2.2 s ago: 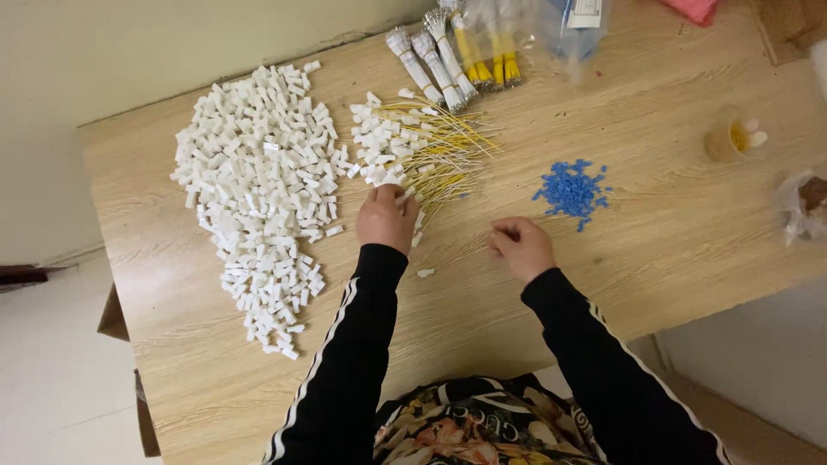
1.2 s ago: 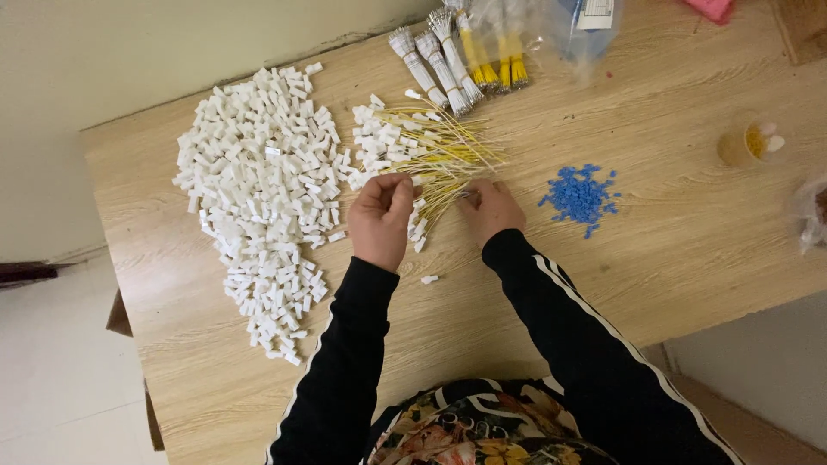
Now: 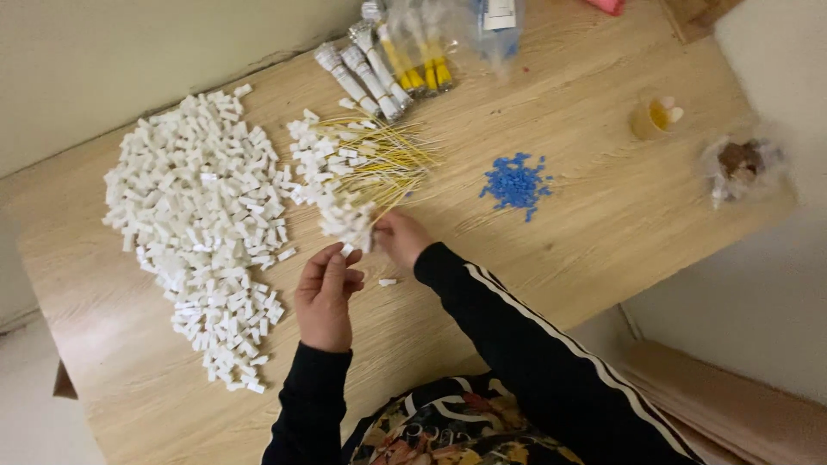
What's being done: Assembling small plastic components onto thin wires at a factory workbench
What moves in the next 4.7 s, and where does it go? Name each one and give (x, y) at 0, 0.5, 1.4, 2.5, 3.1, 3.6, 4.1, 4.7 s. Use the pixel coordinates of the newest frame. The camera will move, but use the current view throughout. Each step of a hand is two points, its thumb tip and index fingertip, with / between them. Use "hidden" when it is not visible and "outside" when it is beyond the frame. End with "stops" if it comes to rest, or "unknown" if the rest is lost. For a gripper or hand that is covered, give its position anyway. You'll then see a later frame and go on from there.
white connector with thin wires: (346, 249) (368, 257) (391, 265) (396, 270) (379, 282) (384, 296) (384, 296) hidden
white connector with thin wires: hidden hidden hidden hidden hidden (354, 231) (359, 220) (394, 244)
left hand: (338, 258)/(340, 247) (361, 265)/(363, 254) (392, 272)/(392, 261) (392, 275)/(396, 266) (379, 286)/(382, 278) (362, 242)/(348, 227) (363, 226)/(355, 219) (392, 253)/(390, 238)
right hand: (379, 242)/(372, 222) (505, 214)/(509, 203) (410, 270)/(414, 259) (408, 278)/(399, 262) (479, 206)/(484, 192) (484, 199)/(489, 195) (442, 229)/(445, 219) (396, 238)/(399, 227)

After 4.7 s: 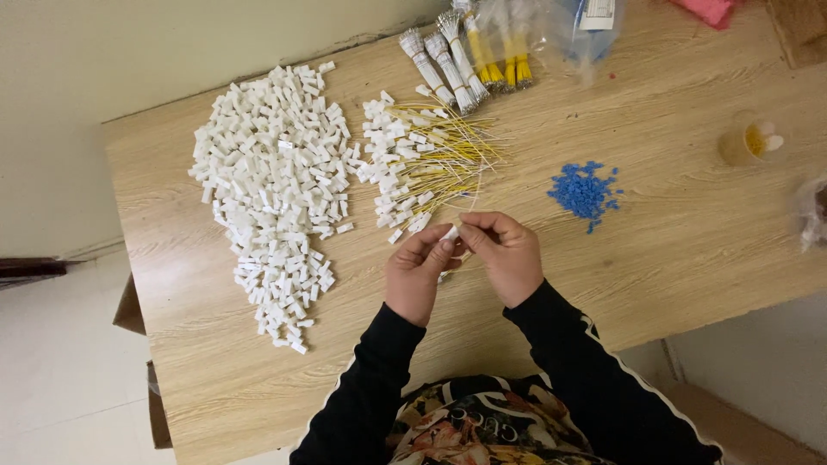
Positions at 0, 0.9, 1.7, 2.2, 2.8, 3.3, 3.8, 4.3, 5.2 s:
white connector with thin wires: (451, 234) (451, 241) (435, 290) (435, 290) (435, 290) hidden hidden hidden hidden
white connector with thin wires: hidden hidden hidden hidden (433, 227) (464, 233) (461, 238) (446, 255) (432, 271)
left hand: (450, 242)/(450, 227) (448, 245)/(447, 236) (429, 215)/(423, 206) (430, 218)/(424, 209) (441, 233)/(432, 221) (467, 243)/(459, 233) (463, 243)/(457, 235) (449, 262)/(443, 253) (411, 246)/(398, 237)
right hand: (458, 227)/(461, 217) (472, 247)/(466, 228) (547, 200)/(553, 194) (542, 208)/(544, 211) (473, 233)/(472, 221) (471, 228)/(468, 219) (477, 248)/(468, 225) (535, 250)/(540, 241) (574, 238)/(574, 233)

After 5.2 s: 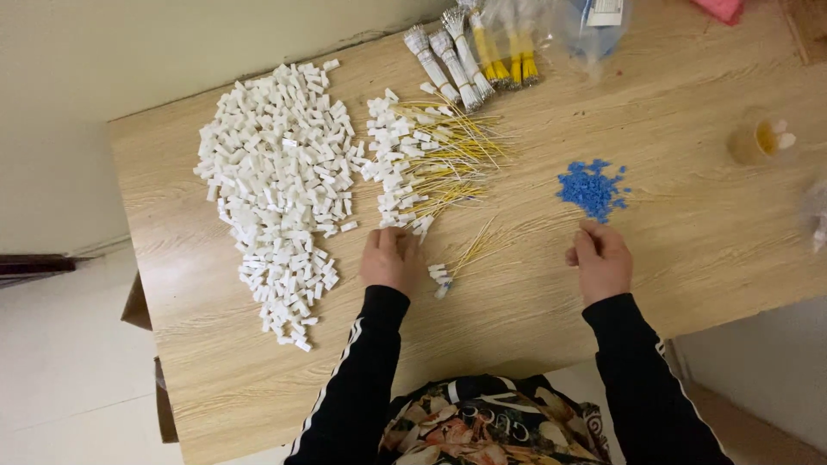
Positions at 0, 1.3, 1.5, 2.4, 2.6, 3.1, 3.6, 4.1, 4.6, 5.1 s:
white connector with thin wires: hidden (460, 262) (463, 260) (435, 268) (435, 268) (435, 268) hidden hidden hidden hidden
white connector with thin wires: hidden hidden hidden hidden hidden (407, 235) (460, 256) (467, 255) stops
left hand: (415, 244)/(402, 235) (473, 273)/(462, 255) (472, 269)/(464, 252) (435, 238)/(417, 225) (433, 230)/(421, 221) (410, 243)/(405, 234) (449, 258)/(458, 251) (459, 262)/(464, 255) (464, 257)/(471, 251) (455, 254)/(464, 248)
right hand: (579, 236)/(579, 231) (475, 263)/(465, 249) (478, 271)/(466, 247) (598, 237)/(610, 235) (596, 226)/(607, 224) (572, 235)/(579, 234) (463, 252)/(467, 245) (468, 258)/(470, 246) (477, 252)/(478, 237) (477, 268)/(473, 239)

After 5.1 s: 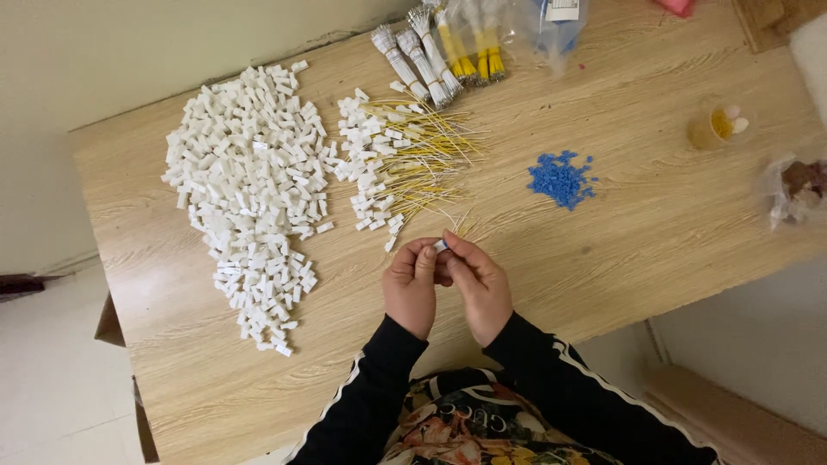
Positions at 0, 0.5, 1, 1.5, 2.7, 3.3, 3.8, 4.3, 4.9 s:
white connector with thin wires: (441, 245) (434, 249) (415, 264) (413, 264) hidden hidden hidden hidden hidden
white connector with thin wires: hidden hidden hidden hidden (418, 264) (436, 257) (443, 260) (438, 255) (425, 258)
left hand: (429, 248)/(438, 242) (423, 251)/(431, 246) (408, 277)/(405, 267) (406, 244)/(389, 227) (411, 267)/(415, 249) (438, 265)/(430, 252) (447, 271)/(439, 259) (441, 265)/(434, 257) (428, 279)/(429, 271)
right hand: (450, 261)/(445, 232) (460, 260)/(458, 238) (530, 200)/(532, 189) (528, 195)/(536, 193) (451, 265)/(446, 255) (444, 260)/(441, 248) (445, 259)/(445, 248) (447, 273)/(440, 251) (429, 242)/(432, 237)

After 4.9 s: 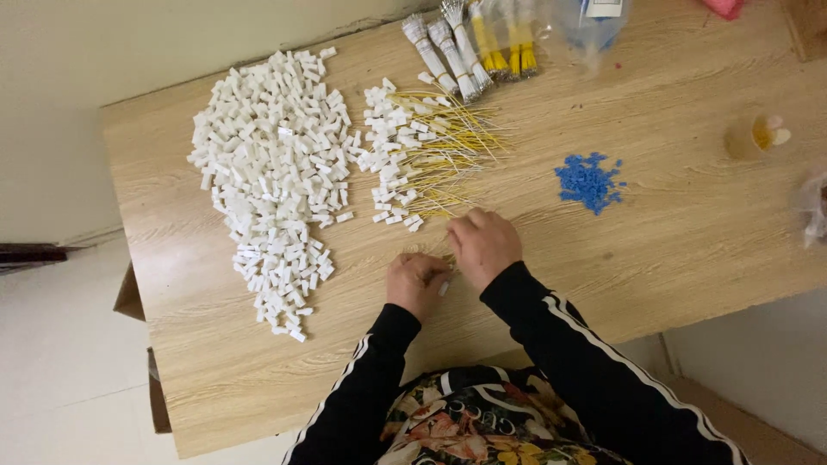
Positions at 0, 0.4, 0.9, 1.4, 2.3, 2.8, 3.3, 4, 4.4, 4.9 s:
white connector with thin wires: hidden hidden hidden hidden hidden hidden hidden (418, 221) (419, 215) (438, 235)
left hand: (446, 276)/(448, 267) (440, 270)/(440, 261) (407, 230)/(409, 223) (412, 218)/(406, 199) (467, 268)/(468, 253) (447, 262)/(446, 245) (414, 209)/(407, 195) (411, 206)/(412, 198) (419, 220)/(414, 210) (436, 243)/(433, 232)
right hand: (449, 238)/(453, 234) (462, 228)/(467, 226) (468, 216)/(475, 209) (470, 207)/(476, 200) (474, 196)/(480, 188) (475, 196)/(478, 186) (465, 188)/(470, 179) (466, 184)/(480, 182) (496, 190)/(498, 192) (471, 234)/(465, 223)

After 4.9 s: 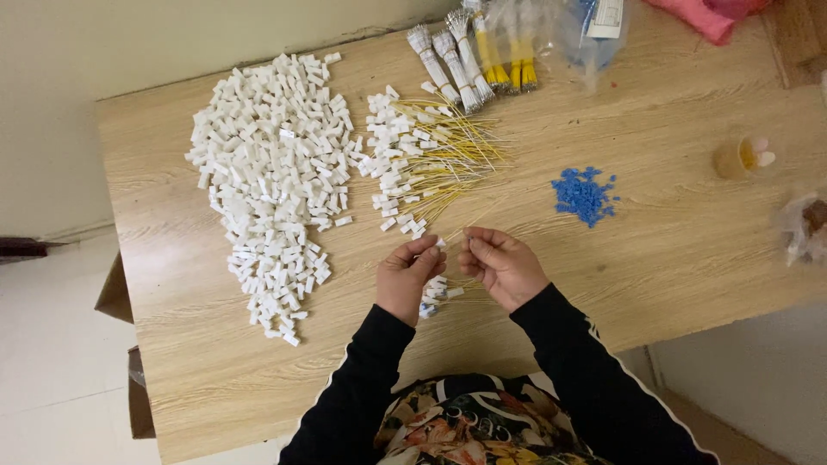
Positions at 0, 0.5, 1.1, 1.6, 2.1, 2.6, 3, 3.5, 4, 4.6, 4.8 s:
white connector with thin wires: (439, 243) (454, 243) (461, 241) (455, 241) (463, 241) (460, 245) (465, 246) (460, 245) (457, 244) (448, 258) (434, 277)
small blue plastic clip: hidden hidden hidden (462, 239) hidden hidden hidden hidden (462, 240) (454, 258) hidden
left hand: (437, 251)/(435, 240) (452, 250)/(447, 240) (456, 250)/(453, 240) (449, 248)/(446, 240) (456, 246)/(454, 238) (454, 252)/(450, 243) (461, 252)/(457, 245) (460, 251)/(457, 243) (455, 247)/(452, 240) (443, 262)/(439, 253) (434, 281)/(435, 272)
right hand: (473, 243)/(467, 232) (459, 239)/(455, 231) (472, 237)/(465, 228) (469, 244)/(458, 225) (473, 238)/(470, 230) (471, 238)/(473, 237) (471, 235)/(473, 236) (465, 240)/(463, 237) (467, 249)/(462, 235) (482, 261)/(472, 247) (551, 231)/(554, 223)

